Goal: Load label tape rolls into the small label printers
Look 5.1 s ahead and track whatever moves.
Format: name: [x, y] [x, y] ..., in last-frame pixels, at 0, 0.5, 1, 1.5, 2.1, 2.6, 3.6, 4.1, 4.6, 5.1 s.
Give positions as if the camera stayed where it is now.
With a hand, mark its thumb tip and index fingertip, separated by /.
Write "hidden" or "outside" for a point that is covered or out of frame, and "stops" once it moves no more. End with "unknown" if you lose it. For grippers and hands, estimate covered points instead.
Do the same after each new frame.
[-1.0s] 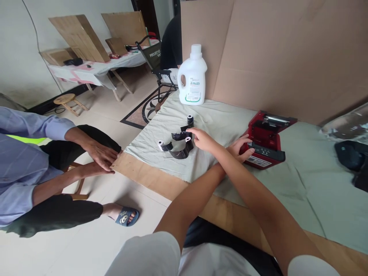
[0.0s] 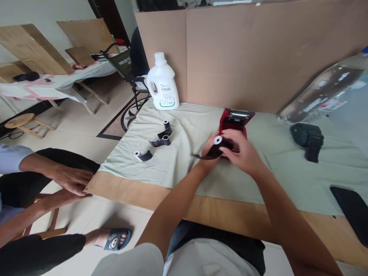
red and black label printer: [233, 130] [233, 130] [233, 130] [233, 139] [234, 139] [234, 137] [234, 138] stops
black label tape roll with white core: [221, 143] [233, 133] [234, 140] hidden hidden hidden hidden hidden hidden hidden
left hand: [225, 146]/[223, 137] [225, 153]/[235, 152] [225, 152]/[234, 151] [227, 153]/[236, 153] [228, 153]/[236, 154] [228, 153]/[237, 154] [224, 143]/[222, 139] [223, 142]/[223, 137] [222, 143]/[223, 139] [175, 118]/[173, 116]
right hand: [221, 147]/[219, 134] [231, 133]/[225, 130] [242, 129]/[237, 129] [251, 130]/[248, 129] [249, 137]/[244, 129] [251, 138]/[245, 130] [246, 138]/[245, 131] stops

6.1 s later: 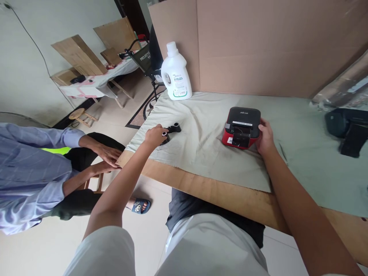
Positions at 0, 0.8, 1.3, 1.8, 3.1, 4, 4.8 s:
red and black label printer: [242, 127] [227, 117] [182, 101] stops
small dark gray label printer: [346, 124] [346, 124] [346, 124] [346, 124] [256, 122] [242, 130] [242, 134]
left hand: [164, 136]/[168, 133] [215, 115]/[217, 106] [173, 95]/[176, 96] [169, 96]/[171, 94] [191, 167]/[192, 156] [193, 167]/[193, 155] [227, 121]/[229, 119]
right hand: [258, 124]/[258, 119] [219, 135]/[232, 111] [178, 109]/[185, 96] unknown

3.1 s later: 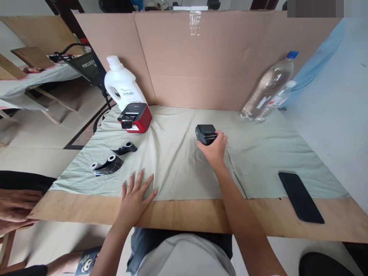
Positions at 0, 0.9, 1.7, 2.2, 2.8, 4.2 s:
small dark gray label printer: [206, 134] [196, 142] [196, 146] [196, 145] [196, 144] [195, 140]
left hand: [152, 190]/[152, 176] [153, 189]/[152, 176] [183, 135]/[185, 133] [188, 141]/[190, 136] [188, 141]/[189, 137] unknown
right hand: [201, 142]/[215, 133] [188, 149]/[205, 137] [209, 142]/[213, 137] [205, 139]/[209, 130] [203, 139]/[209, 130] [202, 139]/[207, 130]

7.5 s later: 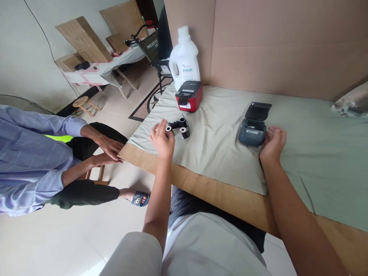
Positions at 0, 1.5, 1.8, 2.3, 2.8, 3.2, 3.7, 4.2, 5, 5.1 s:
black label tape roll with white core: [169, 131] [258, 122] [255, 124] [255, 127] hidden hidden hidden hidden hidden hidden
left hand: [171, 134]/[171, 122] [261, 138]/[247, 129] [262, 142]/[251, 135] [257, 147]/[254, 144] [254, 148]/[253, 146] [254, 148]/[253, 147] [256, 148]/[255, 148] [255, 148]/[255, 147] [257, 149]/[258, 148] [257, 149]/[258, 148]
right hand: [276, 131]/[274, 128] [258, 122]/[255, 118] [255, 125]/[251, 120] [266, 112]/[273, 102] [259, 118]/[260, 113] [254, 126]/[253, 120] [251, 130]/[252, 122] unknown

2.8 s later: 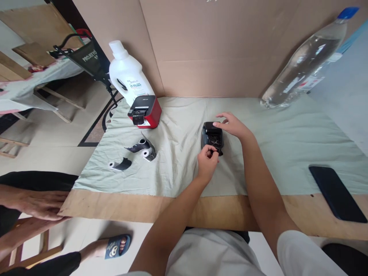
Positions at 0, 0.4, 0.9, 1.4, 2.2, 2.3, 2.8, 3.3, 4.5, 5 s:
small dark gray label printer: [212, 136] [212, 137] [212, 137] [212, 137] [212, 137] [212, 136] [213, 138] [212, 137] [250, 128] [293, 116]
left hand: [217, 154]/[215, 152] [217, 154]/[215, 153] [218, 153]/[217, 153] [217, 153]/[217, 153] [219, 154]/[219, 153] [219, 154]/[220, 152] [220, 156]/[223, 155] [217, 154]/[222, 154] [243, 142]/[243, 123] [290, 127]/[288, 113]
right hand: [214, 124]/[214, 118] [212, 132]/[211, 125] [211, 135]/[211, 126] unknown

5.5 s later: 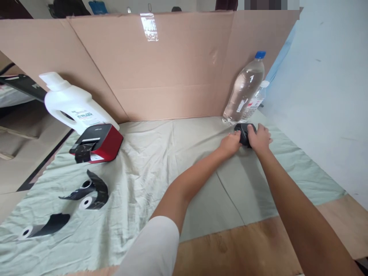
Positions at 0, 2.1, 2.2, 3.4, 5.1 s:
red and black label printer: [98, 144] [170, 162] [171, 162] [169, 161] [163, 156]
left hand: [239, 144]/[241, 134] [158, 181]/[152, 162] [158, 181]/[153, 163] [143, 171]/[157, 166] unknown
right hand: [246, 126]/[247, 121] [168, 185]/[179, 158] [168, 185]/[180, 157] [186, 171]/[184, 153] [92, 154]/[92, 148]

